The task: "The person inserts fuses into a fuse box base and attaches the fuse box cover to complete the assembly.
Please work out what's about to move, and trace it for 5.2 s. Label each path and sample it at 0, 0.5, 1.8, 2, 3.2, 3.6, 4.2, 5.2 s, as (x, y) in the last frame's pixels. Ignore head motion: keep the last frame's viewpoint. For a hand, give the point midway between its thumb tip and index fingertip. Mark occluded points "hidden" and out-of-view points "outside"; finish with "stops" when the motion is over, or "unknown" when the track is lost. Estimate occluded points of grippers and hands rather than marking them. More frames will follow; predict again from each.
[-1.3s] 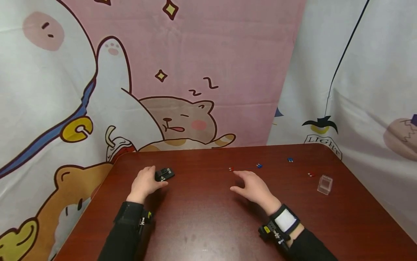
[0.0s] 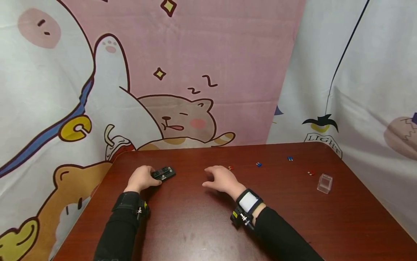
black fuse box base: (163, 174) (181, 173) (224, 186) (225, 187) stops
left hand: (156, 180) (175, 178) (216, 190) stops
right hand: (202, 179) (204, 175) (233, 189) (234, 191) (236, 192) (237, 178) (237, 168) (232, 170)

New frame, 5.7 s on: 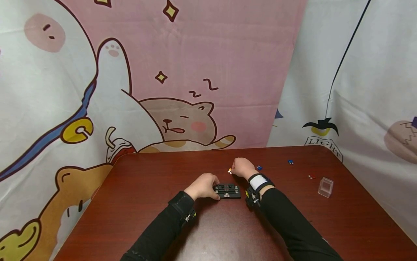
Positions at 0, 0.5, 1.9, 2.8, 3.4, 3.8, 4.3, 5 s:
small red blade fuse: (231, 171) (231, 174) (221, 182) stops
right hand: (234, 173) (233, 171) (222, 184) (221, 185) (221, 186) (221, 187) (228, 179) (253, 171)

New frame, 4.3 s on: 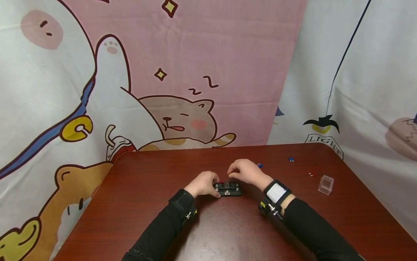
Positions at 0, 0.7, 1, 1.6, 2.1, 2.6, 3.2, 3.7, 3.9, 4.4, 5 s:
small blue blade fuse: (260, 165) (260, 165) (260, 165) (260, 166) (259, 167) (258, 167) (258, 167) (255, 166) (254, 166) (252, 165) (242, 168)
right hand: (228, 177) (254, 168) (260, 166) (263, 166) (260, 167) (261, 168) (260, 168) (260, 166) (260, 165) (253, 164) (244, 169)

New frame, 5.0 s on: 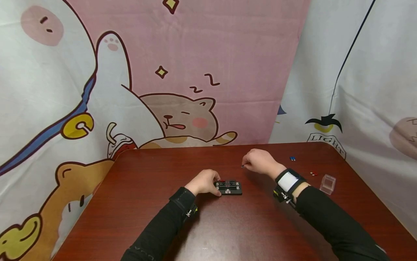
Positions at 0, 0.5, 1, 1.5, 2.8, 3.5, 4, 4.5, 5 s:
small blue blade fuse: (243, 167) (236, 172) (233, 175) (232, 178) (231, 181) stops
right hand: (245, 168) (237, 173) (233, 176) (232, 178) stops

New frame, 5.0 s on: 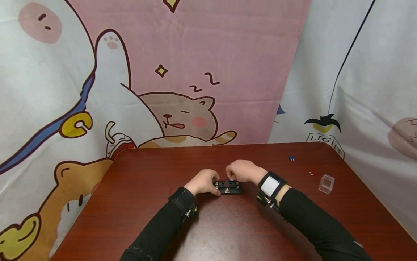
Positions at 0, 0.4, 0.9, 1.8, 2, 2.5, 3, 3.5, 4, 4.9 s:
right hand: (231, 180) (232, 180) (250, 171) (288, 157) (292, 157) (295, 157) (294, 156) (293, 158) (292, 159) (294, 161)

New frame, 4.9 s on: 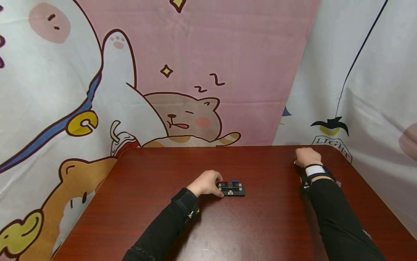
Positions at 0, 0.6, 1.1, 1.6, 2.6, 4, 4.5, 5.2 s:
small blue blade fuse: (295, 162) (292, 161) (278, 159) (266, 162) (239, 170) (223, 182) stops
right hand: (299, 164) (295, 160) (281, 157) (267, 160) (240, 169) (225, 185) stops

